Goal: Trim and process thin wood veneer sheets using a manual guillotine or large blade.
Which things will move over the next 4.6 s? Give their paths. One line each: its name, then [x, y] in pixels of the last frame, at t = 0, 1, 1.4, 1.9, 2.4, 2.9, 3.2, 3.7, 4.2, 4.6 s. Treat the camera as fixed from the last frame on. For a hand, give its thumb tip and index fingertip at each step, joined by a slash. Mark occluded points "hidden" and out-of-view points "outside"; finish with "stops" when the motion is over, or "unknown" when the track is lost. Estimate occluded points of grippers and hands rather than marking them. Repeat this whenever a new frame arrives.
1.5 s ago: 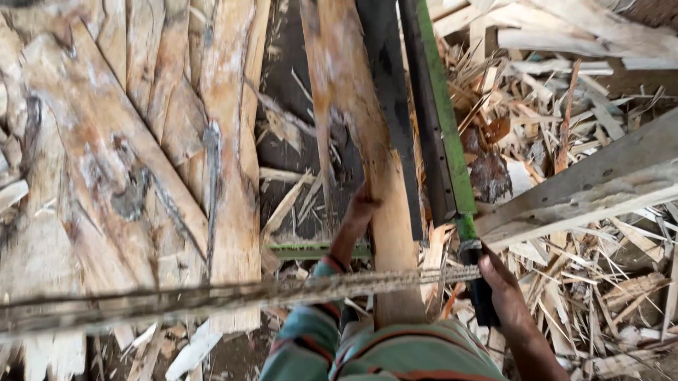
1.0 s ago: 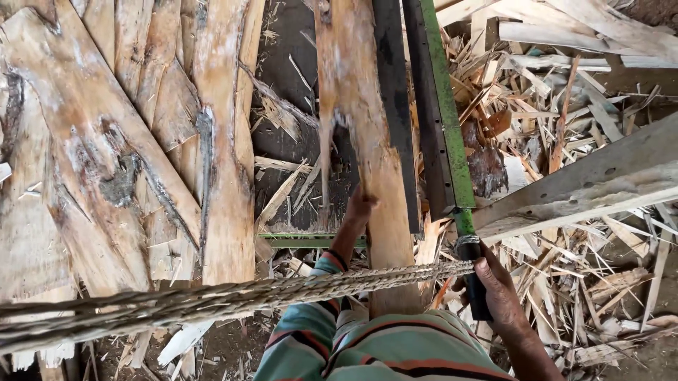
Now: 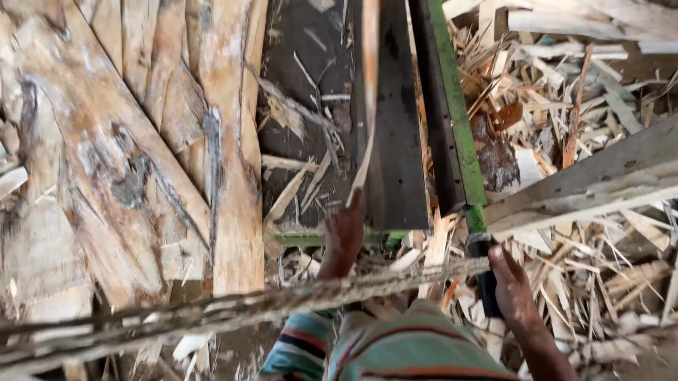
green guillotine blade arm with black handle: [456, 122] [454, 130] [447, 136] [463, 136] [455, 138] [459, 142] [463, 139] [460, 145] [454, 132] [455, 135]
forked veneer strip: [370, 90] [392, 116] [393, 123] [402, 110] [408, 108] [414, 113] [415, 122] [402, 118] [379, 91] [382, 84]
left hand: [350, 210]/[354, 186] [396, 193]/[387, 170] [397, 239]/[389, 214] [405, 221]/[395, 193] [409, 214]/[397, 189] [411, 190]/[400, 169] [407, 181]/[398, 162] [391, 188]/[386, 166] [402, 223]/[373, 188] [398, 215]/[371, 189]
right hand: [496, 245]/[476, 243] [459, 282]/[468, 246] [455, 284]/[464, 252] [471, 283]/[479, 250] [461, 277]/[480, 241] [466, 278]/[487, 243] [472, 272]/[492, 239] [468, 284]/[476, 252] [457, 277]/[476, 248] [461, 282]/[474, 254]

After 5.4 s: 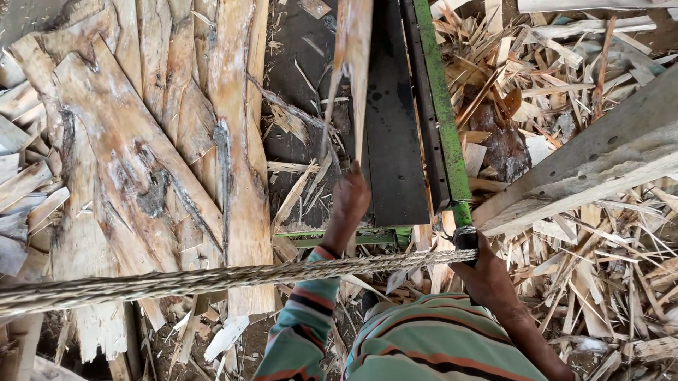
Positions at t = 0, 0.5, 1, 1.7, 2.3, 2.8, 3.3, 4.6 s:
green guillotine blade arm with black handle: [441, 122] [443, 122] [441, 118] [440, 116] [439, 124] [441, 124] [434, 129] [436, 139]
forked veneer strip: [357, 64] [341, 109] [356, 104] [357, 118] [382, 127] [390, 128] [390, 129] [403, 123]
left hand: [361, 178]/[355, 168] [343, 214]/[347, 203] [364, 197]/[351, 166] [366, 204]/[353, 177] [378, 212]/[364, 187] [390, 212]/[377, 187] [395, 210]/[381, 186] [405, 178]/[392, 158]
right hand: [453, 264]/[467, 233] [457, 262]/[471, 232] [452, 260]/[466, 232] [452, 259]/[464, 234] [449, 261]/[459, 238] [449, 258]/[457, 235] [439, 259]/[449, 239] [442, 257]/[450, 241]

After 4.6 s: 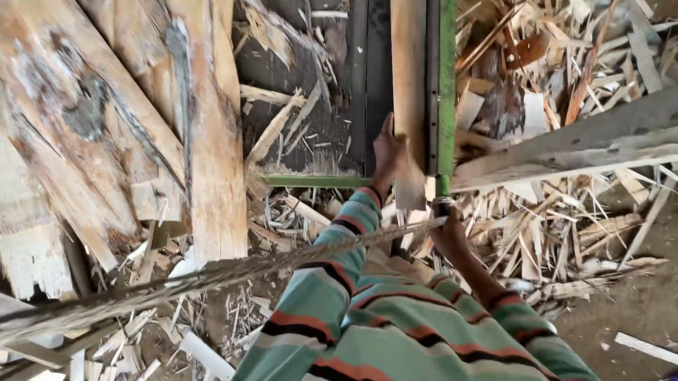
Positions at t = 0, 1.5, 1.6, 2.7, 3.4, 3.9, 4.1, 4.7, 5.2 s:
green guillotine blade arm with black handle: [443, 95] [463, 73] stops
forked veneer strip: [409, 74] [370, 87] [370, 87] [374, 114] [56, 266] outside outside outside hidden
left hand: [405, 140]/[392, 116] [377, 187]/[376, 179] [376, 186]/[376, 178] [387, 148]/[386, 138] [78, 288]/[64, 273] outside outside [171, 295]/[162, 283] [245, 241]/[211, 227]
right hand: [436, 228]/[446, 212] [406, 226]/[408, 225] [411, 245]/[411, 241] [428, 295]/[427, 271] [374, 276]/[370, 266] [92, 324]/[109, 312] outside [166, 314]/[156, 298] outside

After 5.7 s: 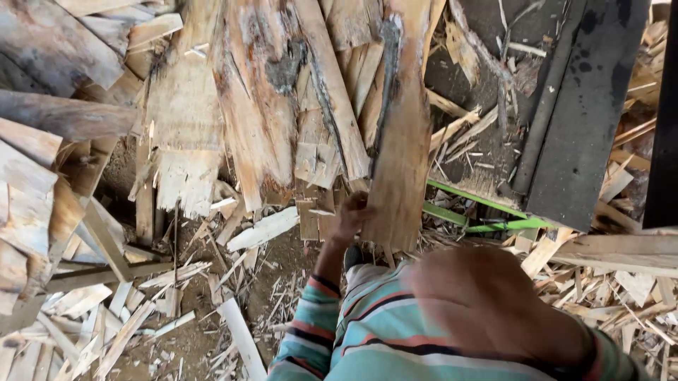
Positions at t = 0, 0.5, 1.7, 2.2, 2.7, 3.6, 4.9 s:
green guillotine blade arm with black handle: [665, 159] [665, 159] [665, 159] [665, 159] [665, 159] [665, 159] [570, 180]
long veneer sheet with dark bark edge: [406, 85] [385, 32] [357, 51] [400, 61] [433, 80] [495, 153] [430, 137]
thin dark bark strip: [389, 61] [404, 72] [463, 127] hidden hidden hidden hidden
left hand: [373, 209]/[373, 200] [396, 224]/[393, 208] [377, 200]/[403, 203] [375, 178]/[381, 173] [444, 227]/[446, 220] [440, 124]/[416, 111] [418, 174]/[425, 169]
right hand: [427, 300]/[412, 277] [396, 135]/[412, 123] [448, 125]/[448, 114] [499, 273]/[543, 284] [470, 255]/[505, 234] [635, 366]/outside [522, 288]/[551, 273]

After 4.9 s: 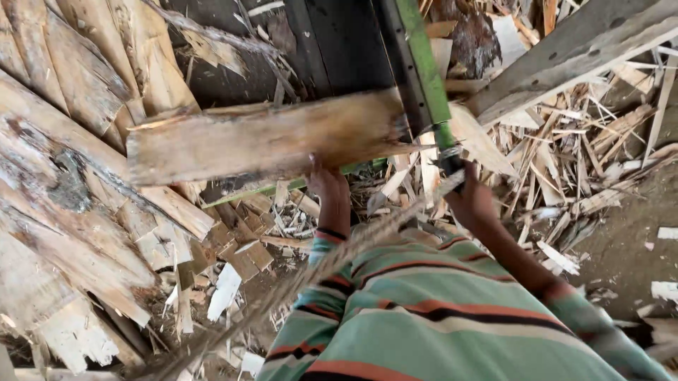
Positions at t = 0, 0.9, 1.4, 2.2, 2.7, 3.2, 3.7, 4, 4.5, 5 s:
green guillotine blade arm with black handle: [422, 69] [430, 52] [426, 51] [428, 46] [414, 60] [408, 48] [407, 44] [412, 37] [413, 35] [414, 45]
long veneer sheet with dark bark edge: [270, 138] [343, 88] [349, 77] [360, 58] [367, 63] [305, 73] [293, 68] [285, 33] [339, 51] [356, 52]
left hand: [308, 160]/[312, 150] [332, 132]/[326, 123] [359, 155]/[354, 148] [354, 105]/[346, 97] [357, 101]/[348, 92] [323, 127]/[305, 119] [346, 127]/[322, 113] [323, 119]/[316, 110] [327, 126]/[325, 120] [353, 110]/[337, 87]
right hand: [450, 191]/[461, 160] [453, 182]/[465, 150] [456, 187]/[463, 152] [461, 186]/[472, 152] [427, 198]/[440, 177] [439, 189]/[449, 174] [442, 192]/[455, 170] [445, 191]/[459, 167] [443, 189]/[454, 153] [447, 192]/[464, 151]

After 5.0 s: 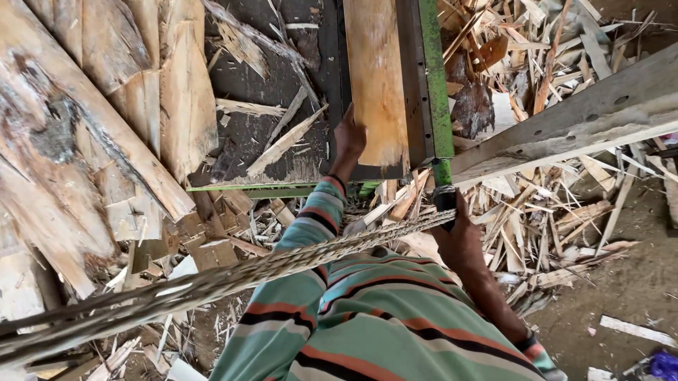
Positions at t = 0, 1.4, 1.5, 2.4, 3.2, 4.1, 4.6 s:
green guillotine blade arm with black handle: [432, 83] [452, 88] [451, 89] [428, 90] [445, 111] [446, 116] [463, 123]
long veneer sheet with dark bark edge: [376, 74] [386, 85] [385, 85] [356, 81] [338, 115] [282, 94] [302, 109]
left hand: [362, 127]/[351, 102] [364, 116]/[354, 92] [364, 114]/[356, 89] [332, 139]/[327, 121] [320, 175]/[321, 163] [337, 151]/[318, 137] [359, 171]/[343, 167]
right hand: [436, 226]/[459, 191] [454, 216]/[476, 182] [452, 215]/[474, 183] [432, 221]/[447, 196] [438, 222]/[451, 200] [438, 228]/[455, 198] [392, 218]/[394, 198]

